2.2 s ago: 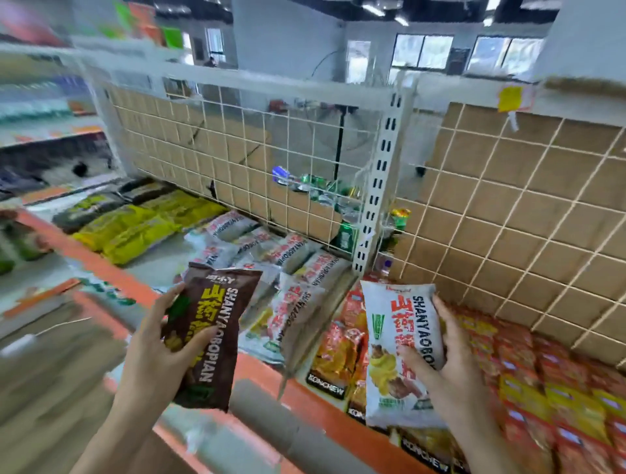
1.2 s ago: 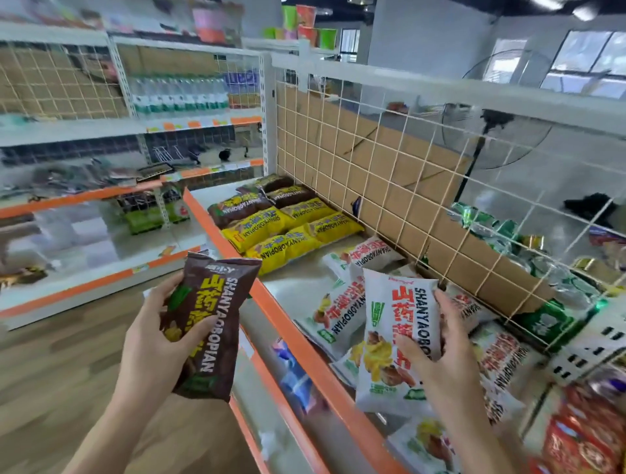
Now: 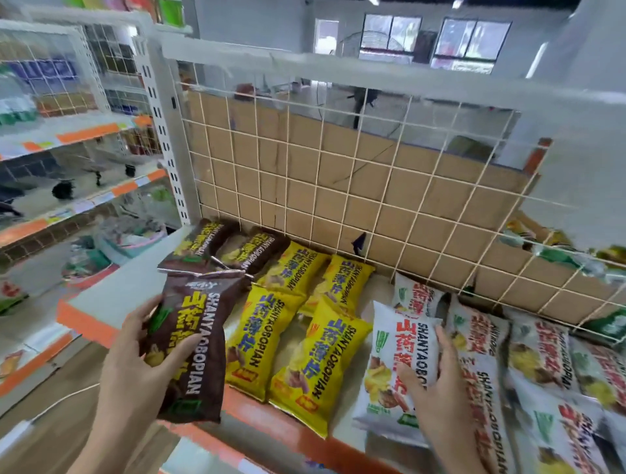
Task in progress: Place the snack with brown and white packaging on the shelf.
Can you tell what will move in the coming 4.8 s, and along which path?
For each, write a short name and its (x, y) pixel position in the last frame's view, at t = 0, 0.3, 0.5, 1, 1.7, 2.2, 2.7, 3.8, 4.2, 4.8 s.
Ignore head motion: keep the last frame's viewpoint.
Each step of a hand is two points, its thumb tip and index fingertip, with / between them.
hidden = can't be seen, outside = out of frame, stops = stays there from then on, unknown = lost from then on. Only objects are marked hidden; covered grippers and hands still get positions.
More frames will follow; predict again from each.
brown snack bag: (193, 344) (214, 306) (222, 293) (197, 287) (158, 287) (180, 290) (184, 297) (177, 296) stops
white snack bag: (401, 373) (403, 380) (405, 388) (414, 398) (428, 388) stops
left hand: (205, 338)/(174, 300) (223, 297)/(202, 260) (240, 290)/(212, 245) (191, 270)/(184, 230) (160, 268)/(154, 239) (159, 269)/(170, 241) (158, 244)/(174, 229) (211, 261)/(222, 219) (226, 248)/(230, 214) (222, 243)/(228, 213)
right hand: (392, 364)/(427, 320) (391, 370)/(427, 324) (393, 372)/(432, 327) (402, 391)/(438, 365) (281, 284)/(305, 269) (251, 264)/(278, 254) (213, 252)/(235, 236) (218, 253)/(249, 228) (224, 247)/(254, 225) (222, 238)/(250, 221)

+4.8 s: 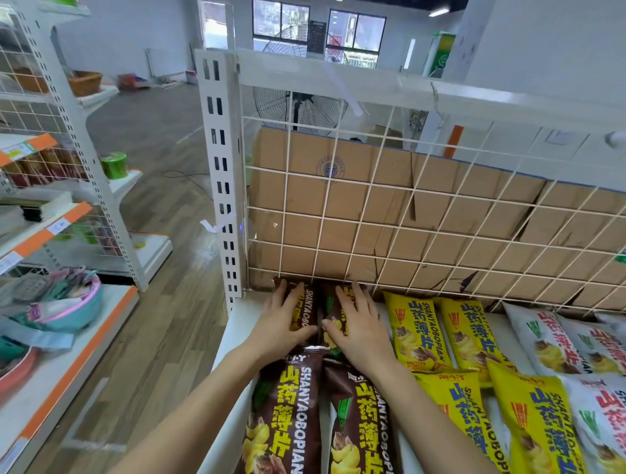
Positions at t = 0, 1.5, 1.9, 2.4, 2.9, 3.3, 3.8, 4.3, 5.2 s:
brown snack bag: (284, 415) (284, 412) (283, 408) (284, 411) (273, 433) (278, 431) stops
left hand: (317, 321)/(301, 277) (332, 460)/(272, 362) (330, 451)/(268, 370) (314, 452)/(254, 379) (348, 461)/(318, 370) outside/(360, 410) outside/(352, 394) outside/(346, 397) (357, 404)/(318, 354)
right hand: (321, 316)/(337, 283) (287, 351)/(296, 356) (292, 341)/(298, 349) (295, 346)/(298, 345) (373, 359)/(372, 357) (360, 362)/(366, 365) (354, 342)/(359, 349) (334, 346)/(341, 352) (348, 340)/(354, 322)

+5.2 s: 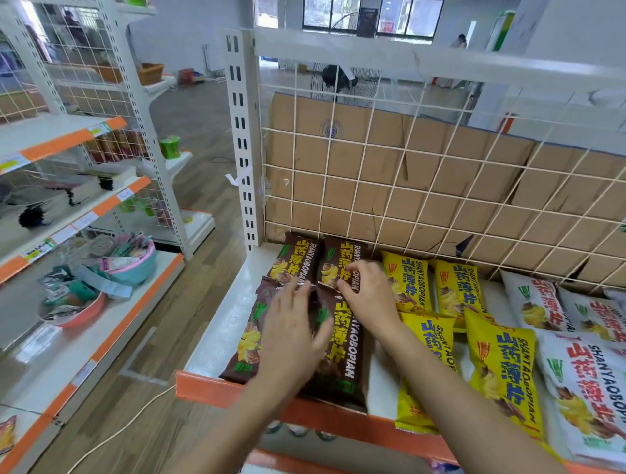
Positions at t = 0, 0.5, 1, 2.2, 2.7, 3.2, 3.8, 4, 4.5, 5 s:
left hand: (331, 314)/(308, 280) (297, 285)/(294, 279) (294, 281)/(285, 271) (424, 290)/(411, 259) (427, 291)/(410, 255) (428, 283)/(412, 256) (477, 357)/(423, 288) (460, 369)/(420, 300) (459, 384)/(415, 311) (474, 387)/(429, 329)
right hand: (338, 278)/(346, 266) (325, 291)/(354, 263) (323, 290)/(351, 261) (441, 289)/(451, 259) (436, 299)/(449, 261) (443, 282)/(447, 260) (428, 300)/(435, 310) (420, 300)/(423, 308) (415, 299)/(423, 308) (470, 295)/(470, 298)

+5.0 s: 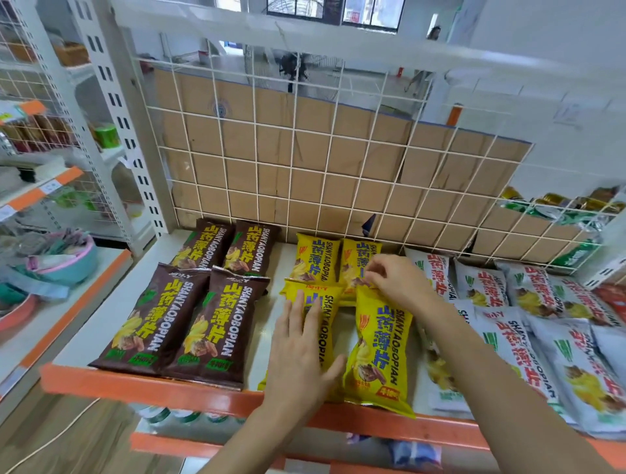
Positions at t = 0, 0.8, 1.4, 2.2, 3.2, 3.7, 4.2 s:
left hand: (345, 356)/(317, 305) (417, 372)/(384, 297) (415, 394)/(370, 319) (333, 321)/(308, 286) (355, 302)/(360, 274) (356, 300)/(359, 274) (344, 276)/(342, 280)
right hand: (363, 271)/(364, 273) (384, 293)/(379, 294) (366, 286)/(361, 287) (368, 310)/(375, 279) (340, 364)/(385, 301) (334, 373)/(383, 307) (340, 381)/(384, 309)

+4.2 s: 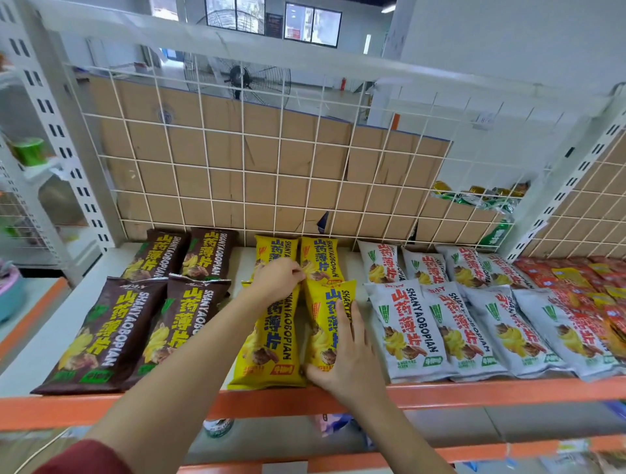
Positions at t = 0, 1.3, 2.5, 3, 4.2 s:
left hand: (303, 271)/(302, 276) (322, 269)/(319, 255) (400, 268)/(380, 240) (402, 262)/(376, 242) (400, 261)/(374, 231)
right hand: (306, 365)/(342, 294) (348, 325)/(360, 285) (404, 271)/(403, 248) (400, 266)/(404, 249) (404, 251)/(394, 246)

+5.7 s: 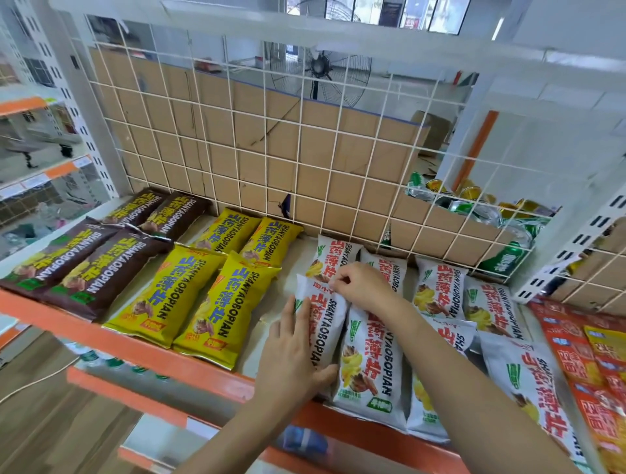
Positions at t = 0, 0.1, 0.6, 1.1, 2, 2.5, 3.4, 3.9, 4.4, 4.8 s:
left hand: (339, 364)/(306, 291) (337, 367)/(306, 291) (352, 308)/(346, 274) (401, 328)/(397, 288) (419, 352)/(388, 282) (420, 358)/(400, 289) (385, 286)/(387, 267) (470, 304)/(464, 269) (470, 306)/(459, 265) (465, 304)/(447, 263)
right hand: (329, 279)/(333, 288) (329, 280)/(332, 287) (392, 272)/(389, 270) (395, 293)/(393, 299) (387, 297)/(398, 314) (386, 299)/(391, 305) (446, 281)/(447, 277) (465, 308)/(494, 279) stops

